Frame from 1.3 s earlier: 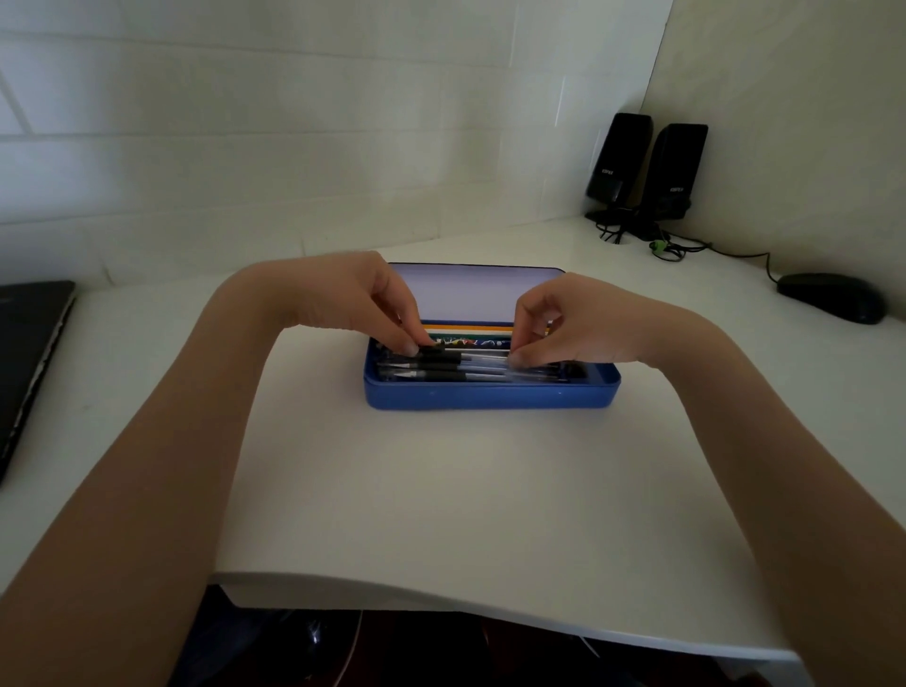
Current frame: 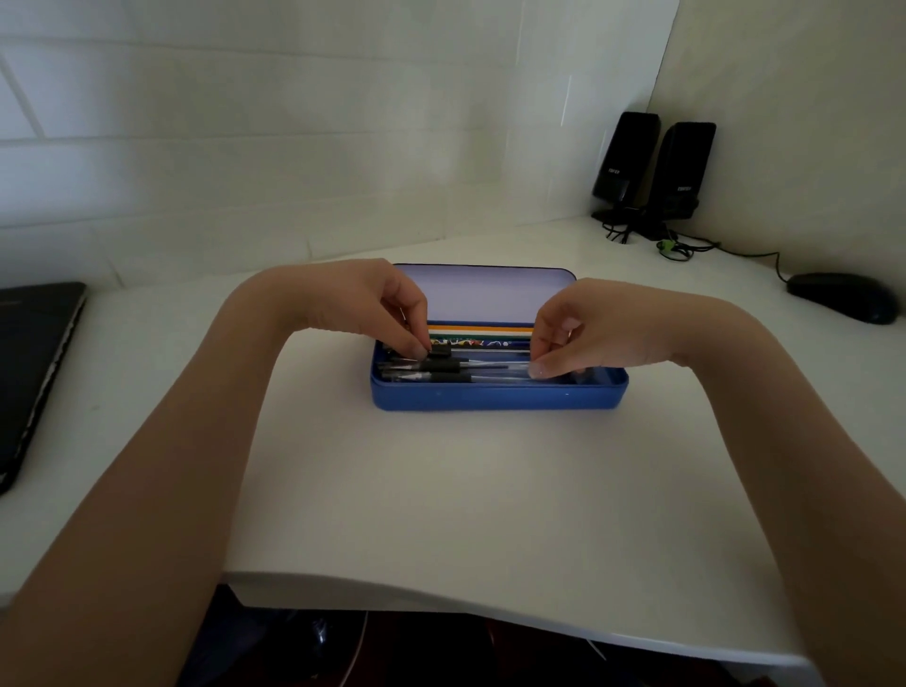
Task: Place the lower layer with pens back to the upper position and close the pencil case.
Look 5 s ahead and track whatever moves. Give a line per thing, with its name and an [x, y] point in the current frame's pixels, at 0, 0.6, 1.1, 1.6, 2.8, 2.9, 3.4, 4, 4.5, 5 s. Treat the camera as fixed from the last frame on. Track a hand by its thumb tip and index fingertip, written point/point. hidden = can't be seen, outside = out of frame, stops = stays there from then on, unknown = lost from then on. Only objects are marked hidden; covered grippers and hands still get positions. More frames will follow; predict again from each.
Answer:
left hand: [426, 359]/[426, 353] [423, 356]/[424, 353] [422, 357]/[423, 356] [422, 357]/[423, 356] [422, 369]/[422, 356] [422, 366]/[422, 355] [422, 367]/[422, 356] [417, 321]/[422, 323] stops
right hand: [521, 369]/[538, 370] [516, 352]/[521, 357] [522, 367]/[528, 363] [522, 370]/[530, 366] [522, 366]/[541, 372] [523, 362]/[538, 370] [524, 379]/[540, 370] [503, 375]/[514, 374] [494, 364]/[505, 361] [502, 336]/[515, 339]

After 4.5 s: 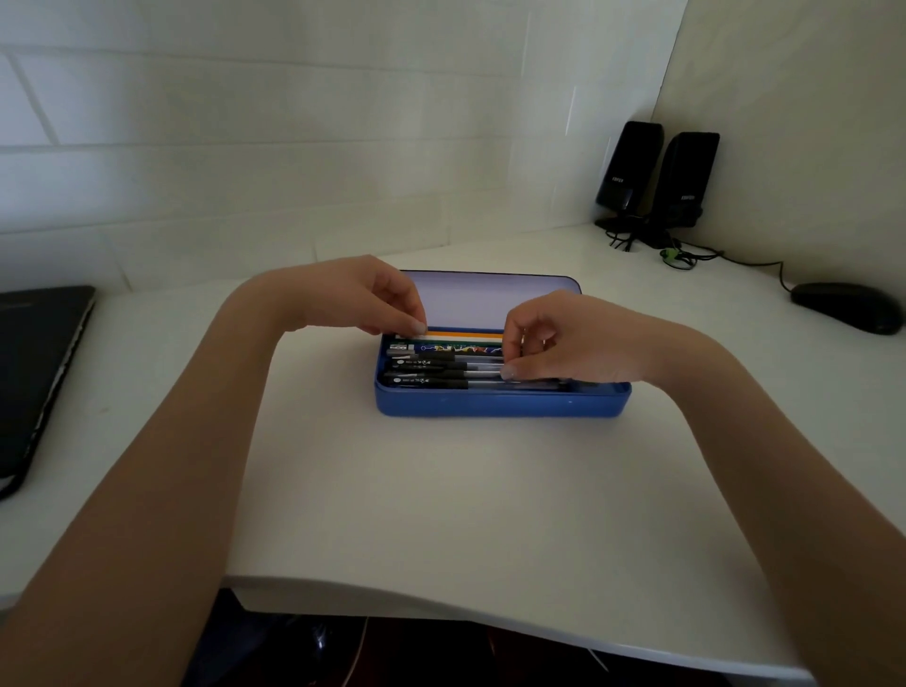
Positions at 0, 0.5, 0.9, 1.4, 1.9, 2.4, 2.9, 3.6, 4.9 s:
blue metal pencil case: [501, 377] [501, 377] [501, 377] [501, 377] [501, 377] [502, 375] [500, 370] [498, 376] [208, 284]
left hand: [423, 333]/[423, 335] [420, 333]/[422, 333] [420, 330]/[420, 333] [421, 331]/[421, 334] [421, 332]/[421, 335] [411, 298]/[401, 283] [408, 284]/[418, 266] [508, 325]/[486, 328] [209, 302]/[217, 260]
right hand: [497, 371]/[509, 368] [505, 343]/[519, 347] [515, 336]/[529, 338] [567, 312]/[580, 326] [530, 320]/[546, 341] [575, 271]/[586, 279] [568, 257]/[575, 259] [508, 299]/[551, 332] [574, 298]/[579, 343]

